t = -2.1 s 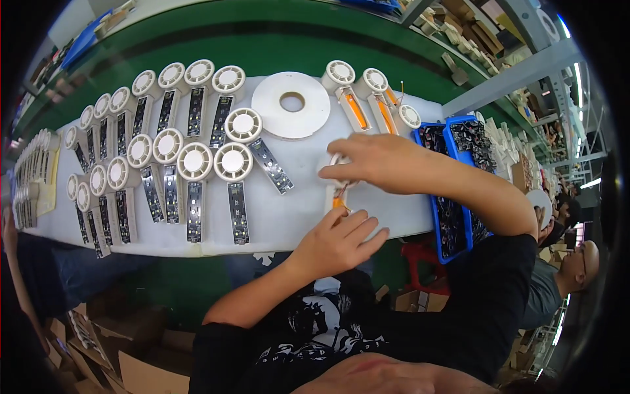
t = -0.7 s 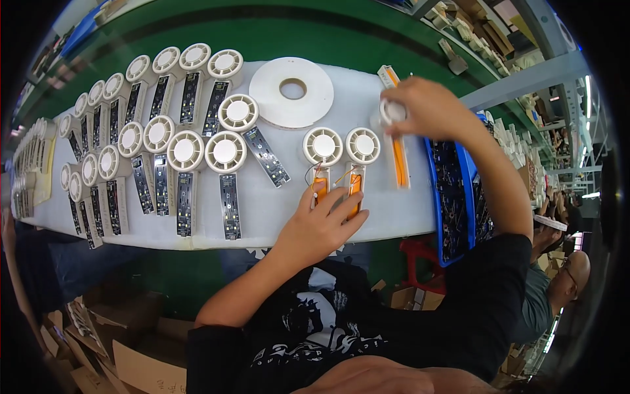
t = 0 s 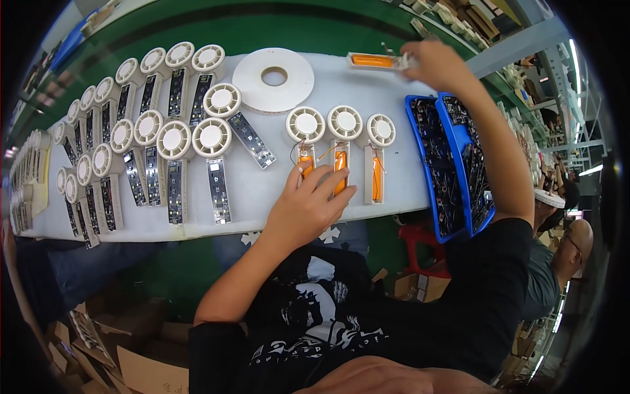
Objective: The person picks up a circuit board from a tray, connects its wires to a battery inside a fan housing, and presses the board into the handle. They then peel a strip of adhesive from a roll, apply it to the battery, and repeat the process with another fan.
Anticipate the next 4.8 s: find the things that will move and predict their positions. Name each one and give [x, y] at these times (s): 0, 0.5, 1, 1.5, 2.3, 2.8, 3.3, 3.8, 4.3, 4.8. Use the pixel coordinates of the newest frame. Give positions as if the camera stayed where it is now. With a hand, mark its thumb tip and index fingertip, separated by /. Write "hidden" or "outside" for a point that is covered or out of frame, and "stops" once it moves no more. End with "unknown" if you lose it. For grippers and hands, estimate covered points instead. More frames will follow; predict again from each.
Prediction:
white handheld fan with orange battery: [392, 61] [413, 152] [402, 143] [408, 136] [414, 142] [404, 154] stops
white foam tape roll: [274, 79] [274, 79] [274, 79] [274, 79] [274, 79] [274, 79] [292, 56] [280, 165] [233, 177] [235, 219]
left hand: [338, 203]/[348, 188] [338, 201]/[347, 185] [337, 203]/[345, 188] [336, 206]/[345, 192] [331, 203]/[342, 191] [332, 211]/[345, 200] [327, 212]/[336, 203] [320, 212]/[298, 163] [286, 220]/[253, 157] [230, 289]/[223, 206]
right hand: [406, 76]/[410, 60] [423, 133]/[405, 114] [409, 150]/[399, 138] [401, 159]/[402, 158] [413, 128]/[411, 107] [350, 73]/[363, 65] [296, 35]/[311, 39] [334, 104]/[341, 81] [304, 219]/[315, 191] [357, 310]/[401, 322]

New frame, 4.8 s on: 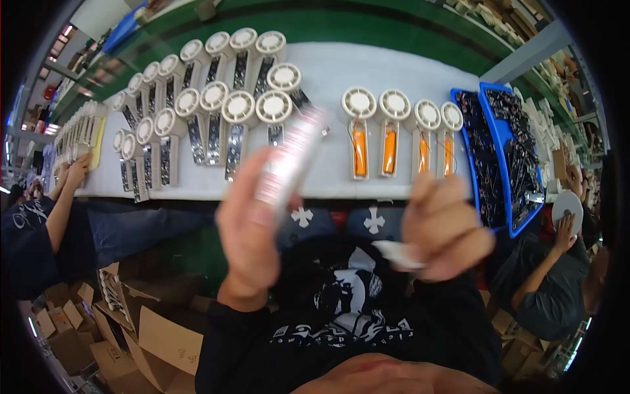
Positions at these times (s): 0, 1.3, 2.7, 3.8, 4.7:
white foam tape roll: [289, 165] [310, 155] [318, 162] [333, 147] [338, 159]
small piece of foam tape: [397, 253] [359, 164] stops
small piece of foam tape: hidden hidden hidden [373, 186] [422, 175]
left hand: [276, 217]/[280, 155] [346, 206]/[315, 137] [312, 192]/[304, 139] [358, 195]/[345, 126] [341, 196]/[320, 139]
right hand: [394, 258]/[435, 258] [369, 184]/[372, 167] [391, 161]/[386, 139] [374, 197]/[389, 154] [427, 178]/[419, 150]

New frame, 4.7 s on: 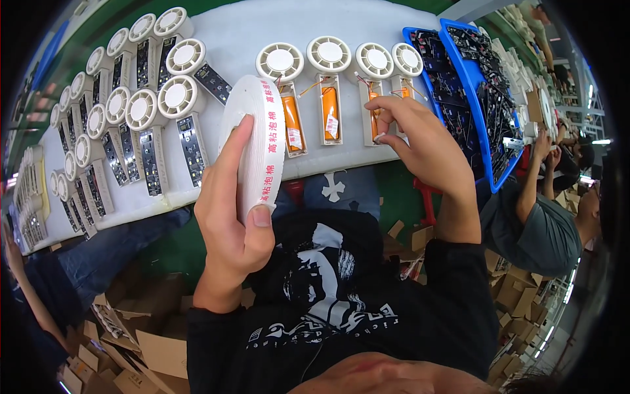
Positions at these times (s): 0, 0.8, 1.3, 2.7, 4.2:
white foam tape roll: [254, 150] [266, 140] [248, 131] [254, 138] [267, 13]
left hand: [264, 203]/[235, 123] [304, 188]/[276, 115] [298, 174]/[264, 103] [268, 187]/[244, 111] [394, 111]/[407, 92]
right hand: [386, 138]/[371, 107] [377, 150]/[377, 136] [326, 194]/[323, 172] [426, 139]/[425, 121] [415, 126]/[417, 119]

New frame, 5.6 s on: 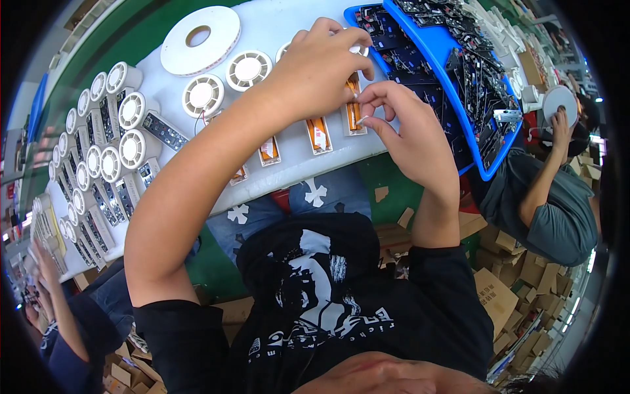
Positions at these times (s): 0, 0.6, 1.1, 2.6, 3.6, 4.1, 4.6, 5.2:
white handheld fan with orange battery: [351, 84] [350, 82] [348, 80] [346, 69] stops
narrow black circuit board: hidden hidden hidden [207, 180] [221, 154] [222, 150] [209, 160] [214, 168]
left hand: [351, 90]/[363, 74] [348, 79]/[364, 68] [345, 92]/[355, 70] [214, 175]/[212, 153] [229, 142]/[226, 145] [231, 139]/[224, 138] [216, 154]/[218, 135] [201, 155]/[216, 133]
right hand: [367, 120]/[364, 98] [357, 120]/[355, 110] [375, 132]/[373, 120] [240, 123]/[230, 106] [244, 113]/[234, 109] [236, 134]/[217, 125] [233, 134]/[227, 132] [220, 135]/[209, 130]

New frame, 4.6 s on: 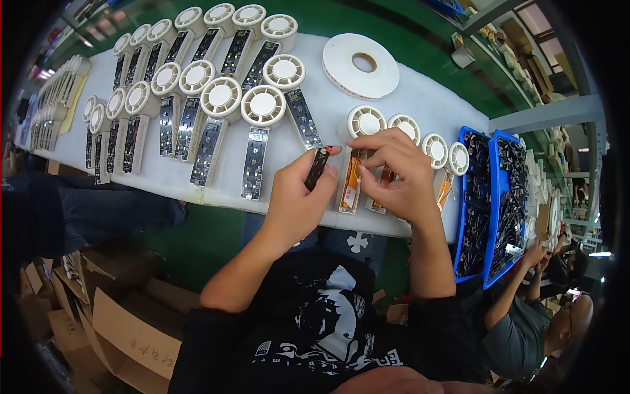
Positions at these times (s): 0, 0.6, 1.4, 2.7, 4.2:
narrow black circuit board: [316, 169] [322, 180] [320, 189] [319, 187] [319, 196]
left hand: [330, 171]/[336, 156] [324, 163]/[338, 152] [330, 167]/[344, 167] [324, 165]/[340, 159] [334, 174]/[345, 180]
right hand: [361, 167]/[365, 165] [347, 159]/[347, 150] [349, 160]/[348, 149] [352, 171]/[347, 162] [353, 172]/[346, 159]

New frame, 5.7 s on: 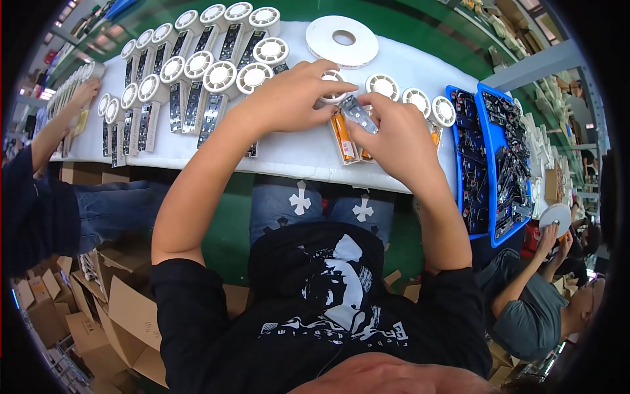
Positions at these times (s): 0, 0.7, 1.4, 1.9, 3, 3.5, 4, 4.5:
white handheld fan with orange battery: [339, 112] [338, 112] [334, 111] [337, 116] [363, 104] [305, 19] [294, 25] [294, 25]
narrow black circuit board: [358, 114] [356, 130] [338, 133] [341, 137] [388, 115] [315, 24] [295, 40] [295, 40]
left hand: [333, 109]/[353, 91] [334, 110]/[352, 83] [330, 117]/[343, 65] [332, 126]/[343, 66] [323, 160]/[333, 155] [346, 156]/[340, 152] [342, 158]/[335, 156] [264, 103]/[293, 81]
right hand: [344, 126]/[358, 111] [350, 144]/[363, 132] [329, 149]/[343, 127] [347, 171]/[345, 126] [376, 130]/[408, 142] [307, 30]/[338, 38] [311, 35]/[320, 45] [338, 165]/[325, 132]

